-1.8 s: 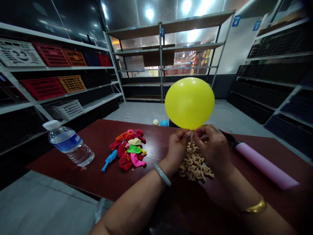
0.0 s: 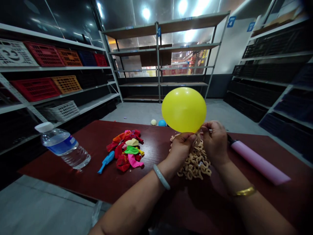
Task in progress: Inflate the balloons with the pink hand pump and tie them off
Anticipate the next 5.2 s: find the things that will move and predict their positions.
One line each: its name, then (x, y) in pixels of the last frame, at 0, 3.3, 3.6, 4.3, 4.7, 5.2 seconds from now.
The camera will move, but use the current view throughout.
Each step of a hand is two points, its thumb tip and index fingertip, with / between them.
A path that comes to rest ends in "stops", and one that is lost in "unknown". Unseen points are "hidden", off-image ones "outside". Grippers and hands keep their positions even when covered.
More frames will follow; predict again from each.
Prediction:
red Hello Kitty balloon: hidden (176, 128) (169, 127) (169, 127) (166, 131) (159, 131)
pink hand pump: (256, 160) hidden hidden (204, 144) (203, 144) (199, 146)

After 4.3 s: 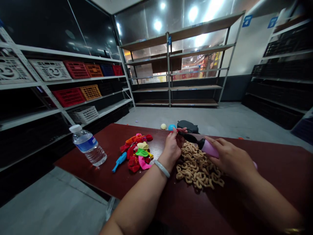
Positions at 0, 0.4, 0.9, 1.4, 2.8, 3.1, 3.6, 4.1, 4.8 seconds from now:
red Hello Kitty balloon: (178, 131) (174, 135) (168, 135) (164, 140) (159, 133) (143, 128) (153, 130) (152, 128) (154, 131)
pink hand pump: (215, 150) (214, 150) (209, 152) (203, 154) (206, 156) (210, 151) (215, 153) (212, 153) (215, 154)
left hand: (175, 127)/(180, 130) (183, 130)/(186, 134) (180, 130)/(184, 126) (174, 127)/(178, 140) (176, 127)/(181, 142) (161, 121)/(165, 133) (172, 125)/(176, 138) (171, 123)/(174, 137) (176, 126)/(179, 140)
right hand: (209, 153)/(205, 137) (207, 154)/(203, 138) (203, 154)/(200, 138) (202, 158)/(196, 141) (201, 159)/(197, 142) (204, 153)/(201, 139) (205, 154)/(206, 142) (202, 155)/(203, 143) (204, 155)/(205, 143)

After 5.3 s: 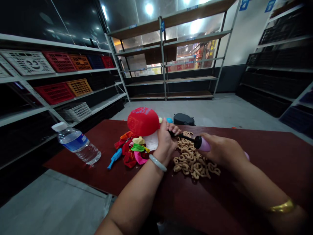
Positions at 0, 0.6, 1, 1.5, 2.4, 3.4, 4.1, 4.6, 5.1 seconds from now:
red Hello Kitty balloon: (143, 122) (144, 126) (149, 123) (137, 125) (132, 120) (150, 119) (147, 120) (151, 120) (134, 125)
pink hand pump: (210, 145) (219, 145) (210, 149) (220, 147) (221, 142) (208, 148) (213, 148) (209, 147) (224, 144)
left hand: (165, 117)/(167, 129) (169, 119)/(173, 133) (174, 118)/(178, 134) (160, 116)/(163, 128) (156, 113)/(159, 126) (174, 120)/(179, 133) (171, 119)/(177, 133) (175, 121)/(181, 135) (158, 115)/(163, 128)
right hand: (198, 147)/(199, 136) (203, 145)/(209, 137) (194, 151)/(199, 139) (205, 148)/(209, 138) (207, 145)/(209, 134) (195, 150)/(198, 138) (198, 148)/(205, 138) (197, 149)/(202, 136) (208, 144)/(212, 134)

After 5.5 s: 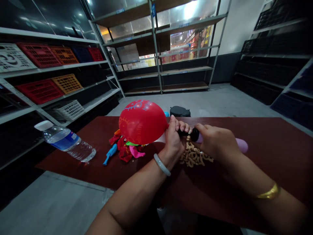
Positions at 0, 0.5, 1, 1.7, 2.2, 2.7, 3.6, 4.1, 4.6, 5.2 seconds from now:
red Hello Kitty balloon: (143, 122) (121, 111) (133, 119) (128, 108) (134, 121) (138, 118) (139, 112) (141, 110) (121, 108) (139, 117)
pink hand pump: (207, 138) (212, 132) (212, 134) (212, 132) (212, 135) (206, 137) (209, 136) (206, 137) (218, 132) (206, 137)
left hand: (173, 114)/(178, 129) (153, 106)/(157, 119) (163, 109)/(167, 124) (157, 107)/(162, 121) (161, 110)/(165, 123) (173, 114)/(178, 129) (168, 112)/(172, 126) (170, 112)/(174, 125) (154, 107)/(157, 119) (175, 113)/(180, 128)
right hand: (192, 138)/(196, 129) (198, 135)/(201, 123) (196, 135)/(200, 126) (200, 135)/(201, 124) (197, 136)/(201, 126) (191, 139)/(195, 130) (195, 138)/(198, 129) (192, 139)/(195, 129) (203, 135)/(206, 124) (193, 138)/(195, 127)

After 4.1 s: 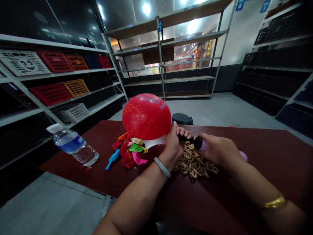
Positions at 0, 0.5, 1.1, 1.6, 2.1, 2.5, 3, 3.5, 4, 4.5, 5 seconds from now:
red Hello Kitty balloon: (147, 117) (128, 115) (145, 124) (133, 112) (133, 122) (144, 121) (135, 117) (140, 125) (144, 128) (124, 117) (150, 119)
pink hand pump: (209, 146) (222, 142) (210, 147) (214, 144) (217, 145) (212, 147) (216, 143) (214, 146) (208, 148) (219, 142) (212, 147)
left hand: (174, 120)/(178, 133) (159, 114)/(161, 126) (179, 122)/(184, 137) (162, 114)/(166, 127) (165, 116)/(169, 130) (181, 123)/(185, 138) (161, 116)/(163, 126) (169, 120)/(173, 132) (177, 124)/(182, 137) (154, 114)/(158, 124) (179, 123)/(183, 136)
right hand: (196, 148)/(198, 137) (207, 144)/(210, 133) (196, 147)/(199, 136) (202, 145)/(203, 136) (203, 144)/(206, 136) (197, 147)/(201, 138) (204, 145)/(206, 136) (200, 146)/(204, 136) (195, 148)/(199, 141) (208, 142)/(210, 134) (195, 148)/(200, 139)

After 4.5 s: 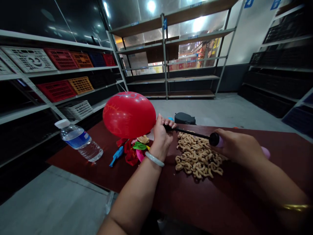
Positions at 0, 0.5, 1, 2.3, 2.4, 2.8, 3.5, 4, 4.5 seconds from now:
red Hello Kitty balloon: (130, 115) (155, 117) (150, 121) (220, 104) (214, 106) (232, 95) (177, 98) (169, 99) (173, 102)
pink hand pump: (226, 142) (219, 148) (219, 148) (292, 165) stops
tan string piece: hidden hidden hidden hidden hidden hidden hidden (195, 136) (215, 122)
left hand: (159, 113)/(163, 123) (184, 122)/(188, 136) (183, 124)/(187, 136) (212, 140)/(212, 144) (213, 143)/(213, 147) (210, 133)/(209, 145) (181, 117)/(180, 124) stops
right hand: (213, 143)/(215, 134) (200, 148)/(205, 139) (198, 148)/(196, 138) (199, 145)/(196, 136) (203, 143)/(200, 132) (215, 133)/(216, 127) (202, 129)/(204, 131) (191, 137)/(194, 136) (219, 116)/(215, 118)

